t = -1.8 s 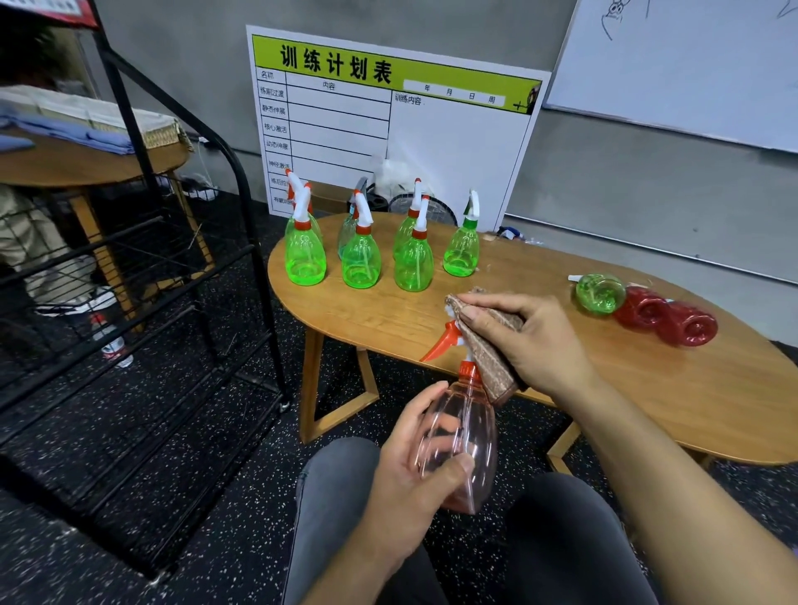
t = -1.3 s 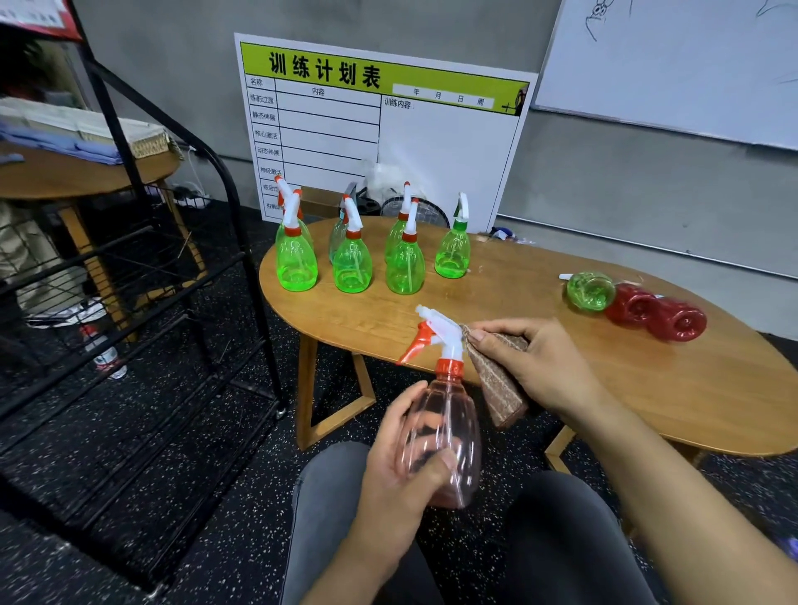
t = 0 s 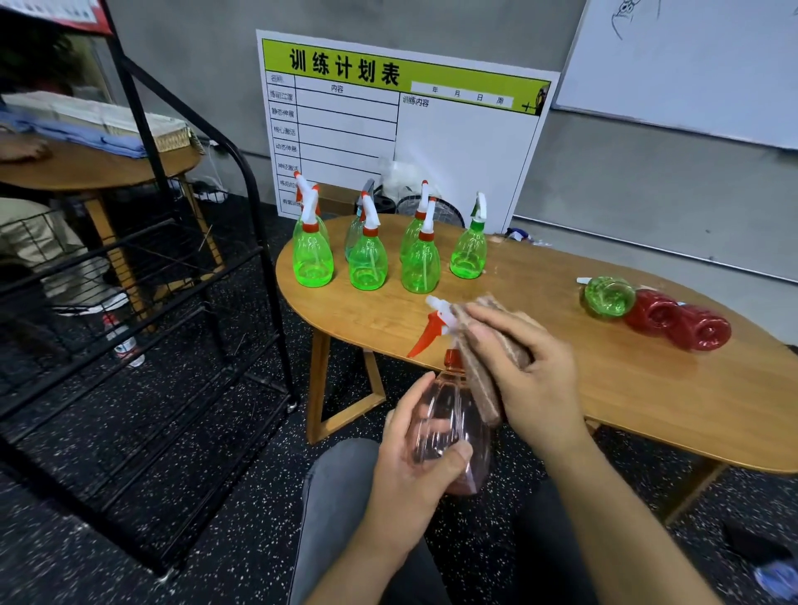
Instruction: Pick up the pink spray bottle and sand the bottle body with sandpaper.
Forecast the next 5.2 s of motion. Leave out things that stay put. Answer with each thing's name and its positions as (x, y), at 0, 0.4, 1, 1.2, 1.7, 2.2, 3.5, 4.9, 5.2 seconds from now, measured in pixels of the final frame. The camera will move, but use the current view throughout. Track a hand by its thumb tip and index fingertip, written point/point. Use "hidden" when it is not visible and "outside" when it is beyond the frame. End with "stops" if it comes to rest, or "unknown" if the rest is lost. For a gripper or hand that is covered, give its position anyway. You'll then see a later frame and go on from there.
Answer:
folded brown sanding cloth: (481, 372) (487, 431) (499, 439) (496, 441) (490, 445) (486, 420) (488, 362) (506, 375) (506, 367)
left hand: (471, 449)/(436, 379) (457, 430)/(434, 381) (469, 439)/(441, 381) (484, 443)/(440, 377) (478, 443)/(436, 379) (476, 460)/(433, 377) (473, 457)/(431, 375) (462, 450)/(423, 373) (466, 456)/(430, 377)
right hand: (477, 335)/(468, 309) (491, 399)/(488, 375) (504, 404)/(500, 380) (502, 405)/(496, 380) (493, 411)/(491, 387) (473, 400)/(476, 371) (457, 353)/(450, 324) (484, 381)/(483, 351) (497, 351)/(498, 320)

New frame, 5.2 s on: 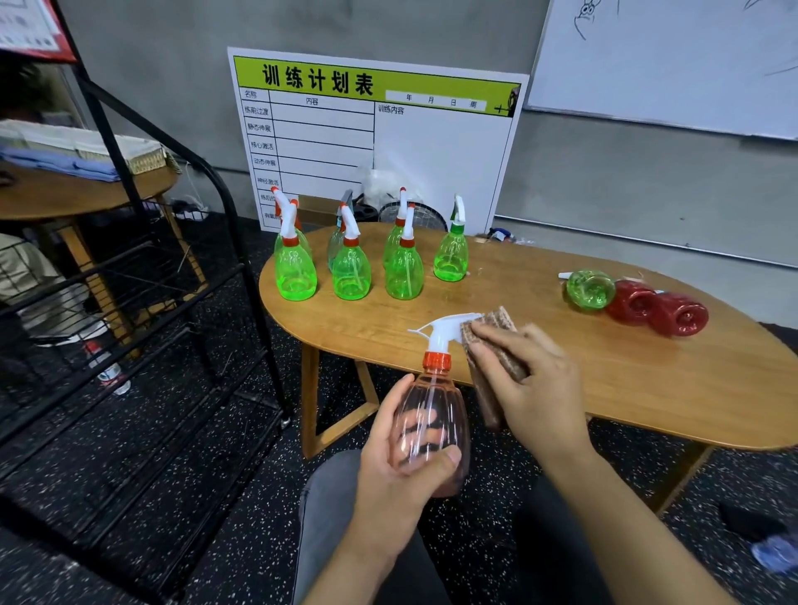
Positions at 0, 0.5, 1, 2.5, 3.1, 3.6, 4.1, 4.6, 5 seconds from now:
folded brown sanding cloth: (489, 368) (513, 363) (500, 353) (487, 437) (449, 457) (460, 421) (482, 416) (483, 422) (460, 424)
left hand: (456, 460)/(416, 384) (456, 457)/(414, 383) (455, 458)/(416, 385) (476, 463)/(422, 381) (442, 454)/(410, 379) (470, 464)/(420, 382) stops
right hand: (480, 353)/(478, 322) (508, 344)/(510, 317) (493, 324)/(494, 303) (476, 435)/(474, 405) (434, 475)/(424, 454) (441, 430)/(435, 405) (468, 426)/(461, 401) (471, 437)/(460, 412) (446, 437)/(437, 414)

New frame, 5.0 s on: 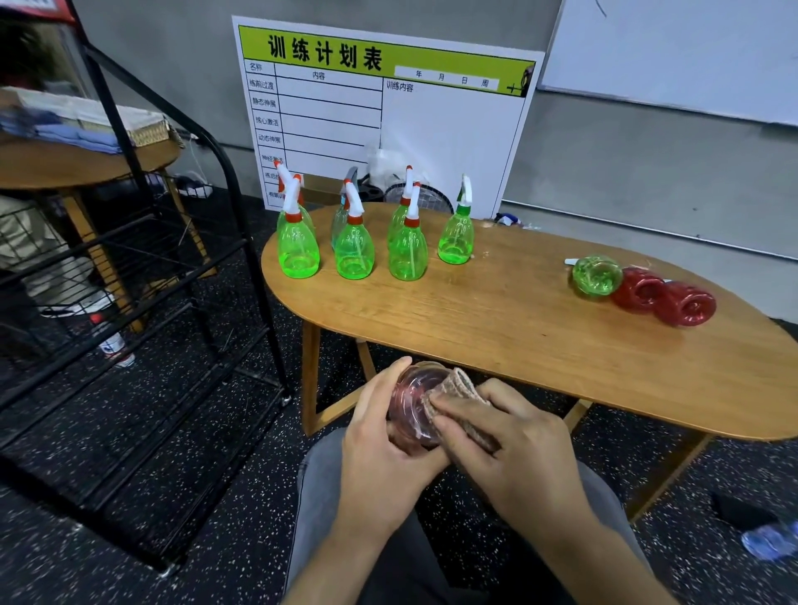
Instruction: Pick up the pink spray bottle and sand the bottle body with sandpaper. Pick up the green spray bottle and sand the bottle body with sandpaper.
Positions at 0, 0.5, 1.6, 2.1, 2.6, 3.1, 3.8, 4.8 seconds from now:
clear pink spray bottle: (418, 402) (436, 382) (470, 305) (465, 271) (463, 256) stops
folded brown sanding cloth: (459, 402) (501, 416) (499, 333) (486, 309) (480, 287) (488, 298) (624, 329) (632, 320)
left hand: (463, 438)/(420, 362) (483, 444)/(424, 351) (477, 348)/(465, 283) (475, 306)/(452, 257) (467, 286)/(444, 241) (479, 294)/(448, 252) (590, 302)/(558, 270) (602, 294)/(586, 250)
right hand: (444, 414)/(436, 391) (490, 385)/(485, 364) (495, 310)/(494, 297) (485, 289)/(487, 282) (484, 267)/(486, 262) (487, 280)/(488, 272) (625, 307)/(627, 300) (632, 301)/(637, 290)

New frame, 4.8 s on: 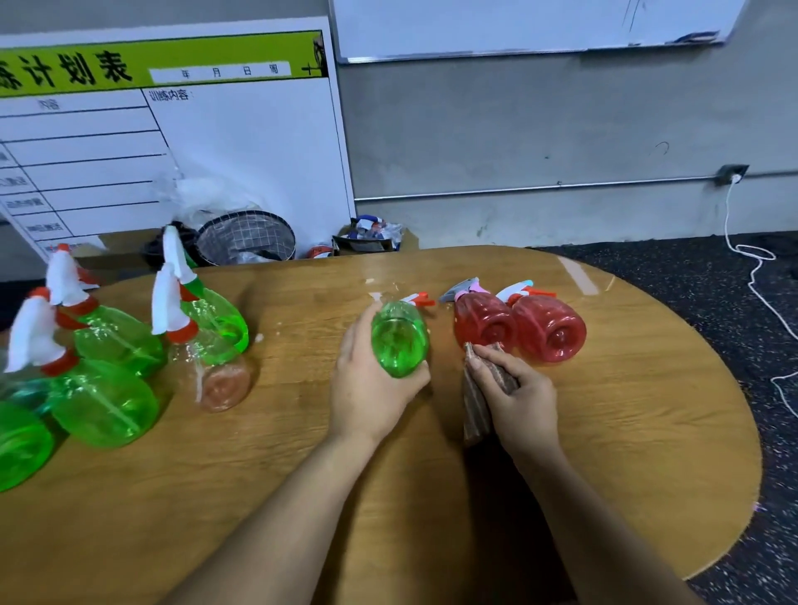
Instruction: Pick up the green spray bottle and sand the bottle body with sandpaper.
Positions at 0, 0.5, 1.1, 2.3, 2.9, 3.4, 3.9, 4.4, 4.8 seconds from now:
folded brown sanding cloth: (479, 397) (355, 349) hidden hidden hidden hidden hidden hidden hidden
green spray bottle with orange nozzle: (399, 336) (286, 221) hidden hidden hidden hidden hidden hidden hidden
left hand: (427, 367)/(384, 303) (330, 288)/(236, 218) unknown
right hand: (471, 365)/(473, 345) (367, 274)/(360, 249) unknown

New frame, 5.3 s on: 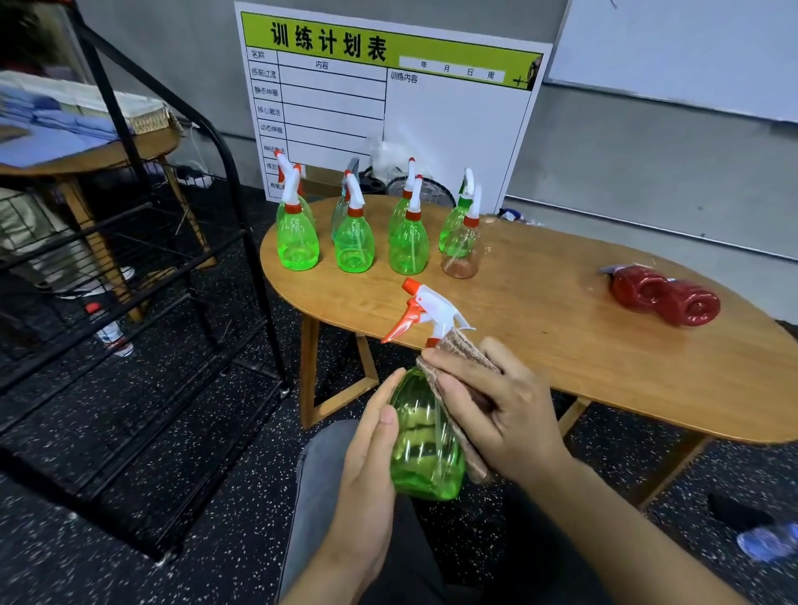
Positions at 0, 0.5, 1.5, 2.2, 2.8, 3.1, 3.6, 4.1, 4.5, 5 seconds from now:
folded brown sanding cloth: (459, 393) (465, 394) (468, 385) (428, 477) (435, 445) (450, 395) (429, 462) (460, 379) (479, 367) (431, 410)
green spray bottle with orange nozzle: (428, 422) (433, 426) (428, 417) (424, 407) (423, 403) (423, 418) (425, 407) (418, 418) (419, 407) (403, 404)
left hand: (402, 407)/(413, 372) (404, 416)/(419, 380) (425, 426)/(417, 372) (393, 397)/(411, 379) (389, 401)/(411, 377) (399, 396)/(410, 367) (390, 405)/(412, 382) (439, 426)/(407, 367) (410, 418)/(399, 359) (388, 396)/(397, 376)
right hand: (449, 367)/(433, 342) (456, 367)/(436, 346) (465, 353)/(450, 329) (408, 498)/(386, 467) (411, 467)/(386, 437) (436, 400)/(413, 371) (412, 482)/(388, 454) (449, 361)/(432, 331) (457, 377)/(467, 324) (407, 438)/(384, 405)

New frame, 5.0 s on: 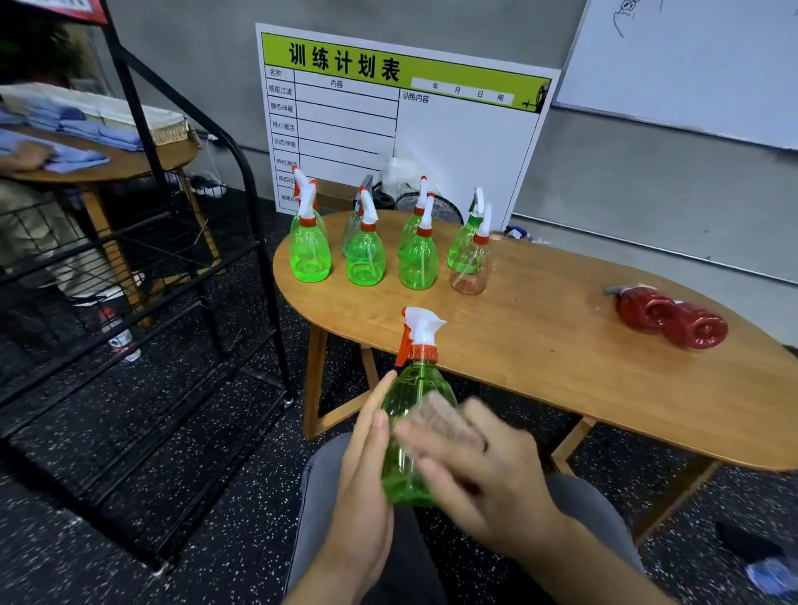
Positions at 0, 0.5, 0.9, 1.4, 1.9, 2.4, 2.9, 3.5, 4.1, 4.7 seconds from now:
folded brown sanding cloth: (445, 424) (451, 376) (446, 448) (434, 478) (467, 399) (477, 402) (445, 447) (434, 483) (435, 444) (472, 408)
green spray bottle with orange nozzle: (415, 418) (428, 437) (431, 414) (423, 420) (431, 442) (442, 439) (436, 415) (429, 418) (427, 412) (433, 437)
left hand: (403, 409)/(409, 390) (407, 409)/(417, 379) (396, 414)/(419, 381) (389, 414)/(409, 386) (448, 432)/(420, 383) (424, 421)/(425, 377) (404, 420)/(422, 381) (394, 416)/(413, 379) (395, 417)/(414, 381) (438, 421)/(422, 380)
right hand: (421, 452)/(399, 418) (446, 380)/(428, 352) (425, 471)/(406, 442) (419, 501)/(394, 475) (463, 373)/(445, 352) (479, 369)/(464, 341) (425, 475)/(406, 447) (415, 507)/(397, 478) (414, 469)/(393, 449) (466, 380)/(452, 355)

